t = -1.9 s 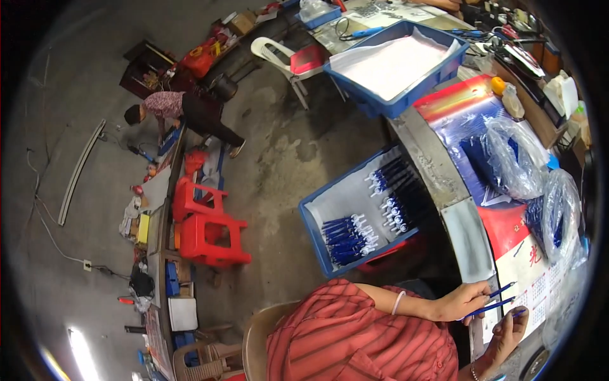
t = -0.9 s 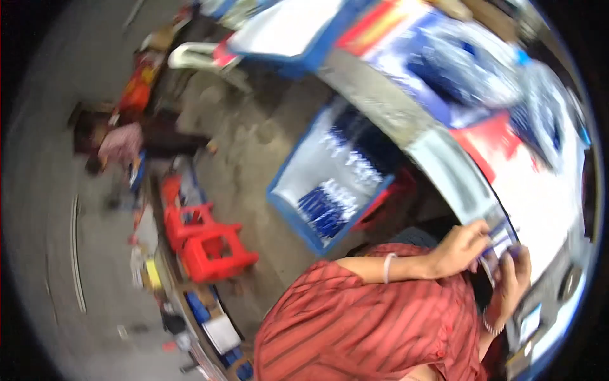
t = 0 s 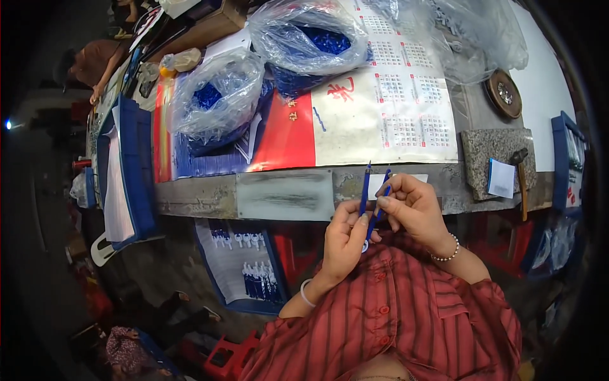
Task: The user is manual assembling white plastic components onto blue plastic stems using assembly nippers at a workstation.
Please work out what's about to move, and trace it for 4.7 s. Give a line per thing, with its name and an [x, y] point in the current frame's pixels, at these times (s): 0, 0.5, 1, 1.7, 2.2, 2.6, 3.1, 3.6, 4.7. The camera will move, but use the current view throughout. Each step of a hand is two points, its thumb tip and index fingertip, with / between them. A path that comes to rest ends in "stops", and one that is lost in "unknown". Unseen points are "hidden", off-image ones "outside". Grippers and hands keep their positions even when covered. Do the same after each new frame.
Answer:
right hand: [382, 200]/[382, 197] [370, 205]/[372, 204] [371, 211]/[377, 180] [378, 214]/[384, 194] [400, 190]/[399, 195] [396, 187]/[392, 194] [395, 183]/[392, 191] [394, 180]/[389, 187] [383, 179]/[377, 187]

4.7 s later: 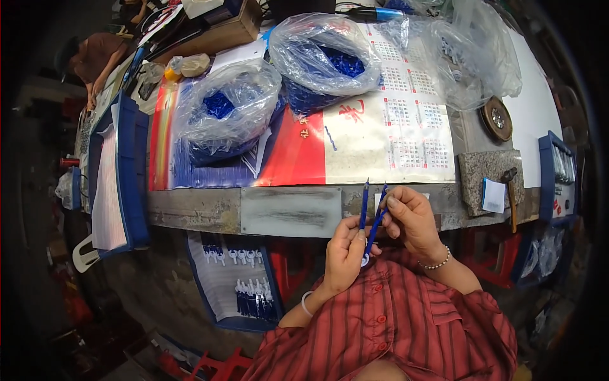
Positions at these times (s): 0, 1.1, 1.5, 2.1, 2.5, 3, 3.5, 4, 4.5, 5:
blue drawing compass with white hinge: [370, 225] [370, 227] [370, 224] [375, 218] [372, 220] [369, 213] [351, 204] [328, 202] [328, 209] [334, 219]
small blue plastic strip: [383, 215] [387, 222] [385, 219] [376, 216] [376, 214] [368, 188] [359, 161] [349, 136] stops
left hand: [362, 231]/[367, 220] [362, 231]/[370, 221] [363, 231]/[366, 217] [371, 232]/[371, 214] [367, 231]/[368, 219] [364, 228]/[364, 216] [346, 216]/[345, 203] [323, 209]/[325, 197] [321, 218]/[325, 207] [327, 227]/[331, 215]
right hand: [392, 197]/[386, 205] [395, 195]/[394, 203] [393, 194]/[393, 200] [378, 206]/[382, 207] [375, 217]/[382, 199] [377, 208]/[381, 201] [349, 199]/[349, 189] [357, 82]/[356, 76] [345, 60]/[344, 58] [369, 136]/[360, 119]

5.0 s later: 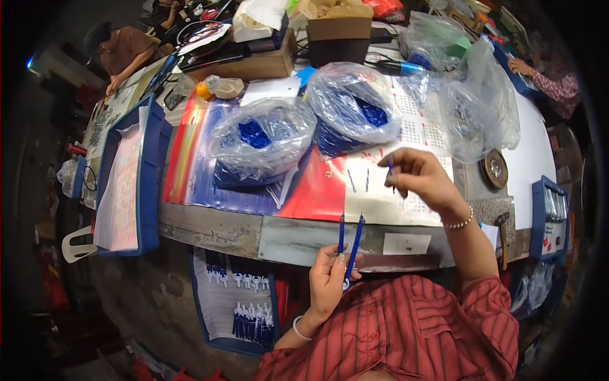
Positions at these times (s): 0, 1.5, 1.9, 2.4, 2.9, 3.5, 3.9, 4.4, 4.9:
blue drawing compass with white hinge: [348, 251] [383, 257] [385, 258] [386, 258] [384, 245] [365, 213] [363, 211] [377, 213] [375, 216]
small blue plastic strip: [392, 176] [385, 255] [390, 255] [395, 256] [410, 238] [415, 225] [404, 218] [398, 206] [385, 207]
left hand: [342, 258]/[345, 247] [376, 267]/[376, 256] [379, 268]/[379, 257] [382, 270]/[380, 260] [381, 254]/[379, 242] [359, 204]/[365, 199] [364, 207]/[370, 197] [370, 219]/[362, 195] [367, 224]/[358, 199]
right hand: [390, 181]/[383, 166] [389, 254]/[402, 224] [396, 255]/[409, 232] [391, 261]/[393, 254] [414, 237]/[413, 231] [420, 223]/[418, 220] [404, 213]/[404, 209] [401, 207]/[399, 200] [388, 207]/[387, 203]

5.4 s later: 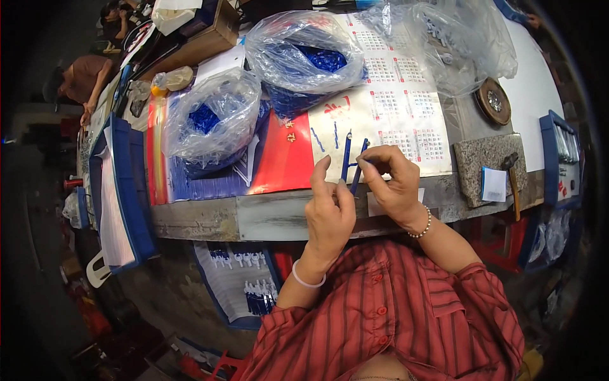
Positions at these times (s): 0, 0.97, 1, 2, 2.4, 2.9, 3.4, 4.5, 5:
blue drawing compass with white hinge: [350, 174] [332, 198] [331, 199] [344, 216] [344, 215] [345, 218] [363, 219] [356, 213] [326, 203]
small blue plastic strip: [356, 164] [368, 194] [367, 198] [338, 165] stops
left hand: [339, 187]/[324, 160] [322, 198]/[339, 191] [322, 201]/[341, 195] [344, 211]/[362, 217] [343, 210]/[363, 216] [343, 212]/[356, 223] [348, 217]/[359, 222] [350, 217]/[353, 213] [322, 209]/[322, 205]
right hand: [364, 164]/[367, 157] [376, 181]/[380, 174] [374, 183]/[378, 175] [366, 201]/[370, 194] [367, 202]/[368, 193] [362, 203]/[363, 189] [367, 219]/[362, 205] [354, 208]/[355, 204] outside/[274, 379]

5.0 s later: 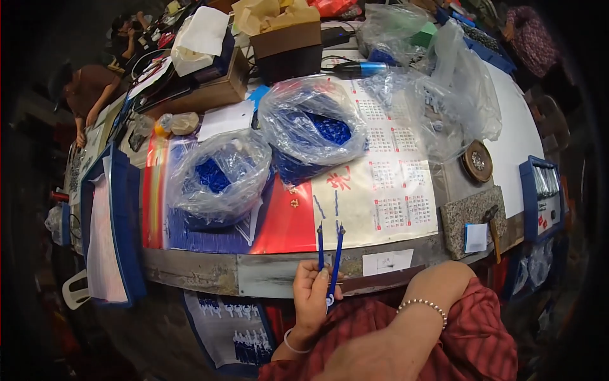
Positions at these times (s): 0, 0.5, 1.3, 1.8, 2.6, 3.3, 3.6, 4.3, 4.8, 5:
blue drawing compass with white hinge: [329, 265] [329, 266] [322, 278] [338, 279] [343, 278] [373, 280] [374, 280] [374, 281] [381, 282] [379, 287]
small blue plastic strip: hidden hidden hidden [363, 283] [374, 278] [376, 282] [374, 278] [374, 278] [387, 282] [387, 281]
left hand: [326, 270]/[325, 267] [323, 273]/[324, 269] [319, 285]/[319, 279] [336, 287]/[336, 280] [337, 282]/[341, 274] [371, 291]/[369, 282] [369, 292]/[369, 284] [368, 292]/[366, 285] [376, 293]/[376, 285] [373, 292]/[377, 284]
right hand: outside [352, 125]/[342, 121] [370, 168]/[375, 161] [377, 294]/[383, 285] [389, 269]/[383, 266] [383, 276]/[379, 274] [390, 282]/[412, 244] [393, 279]/[402, 258] [396, 272]/[392, 274] [398, 265]/[394, 270]

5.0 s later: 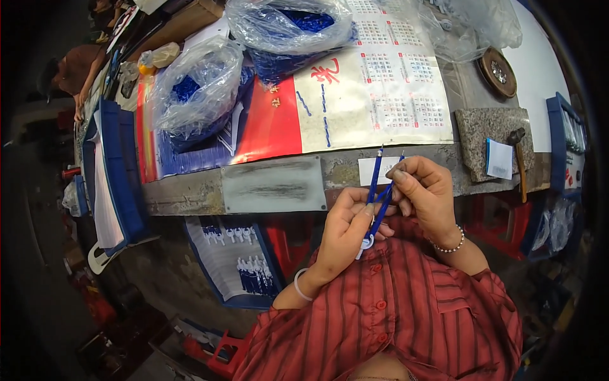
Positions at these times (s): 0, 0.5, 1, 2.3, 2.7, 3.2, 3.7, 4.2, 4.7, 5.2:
blue drawing compass with white hinge: [377, 201] [378, 196] [375, 197] [372, 184] [373, 178] [375, 180] [368, 179] [326, 144] [323, 132] [320, 134]
small blue plastic strip: [384, 192] [383, 188] [387, 187] [383, 172] [374, 173] [375, 175] [371, 170] [382, 152] [354, 129] [328, 121]
left hand: [369, 207]/[375, 197] [371, 202]/[374, 194] [368, 203]/[372, 196] [367, 189]/[368, 181] [370, 190]/[369, 177] [370, 193]/[370, 185] [362, 193]/[361, 185] [316, 142]/[318, 133] [317, 131]/[306, 116] [325, 145]/[295, 116]
right hand: [397, 173]/[393, 178] [400, 166]/[390, 172] [398, 165]/[390, 172] [388, 155]/[389, 161] [380, 159]/[382, 162] [379, 167]/[381, 166] [371, 179]/[374, 154] [394, 147]/[400, 140] [368, 130]/[370, 120] [326, 123]/[330, 115]

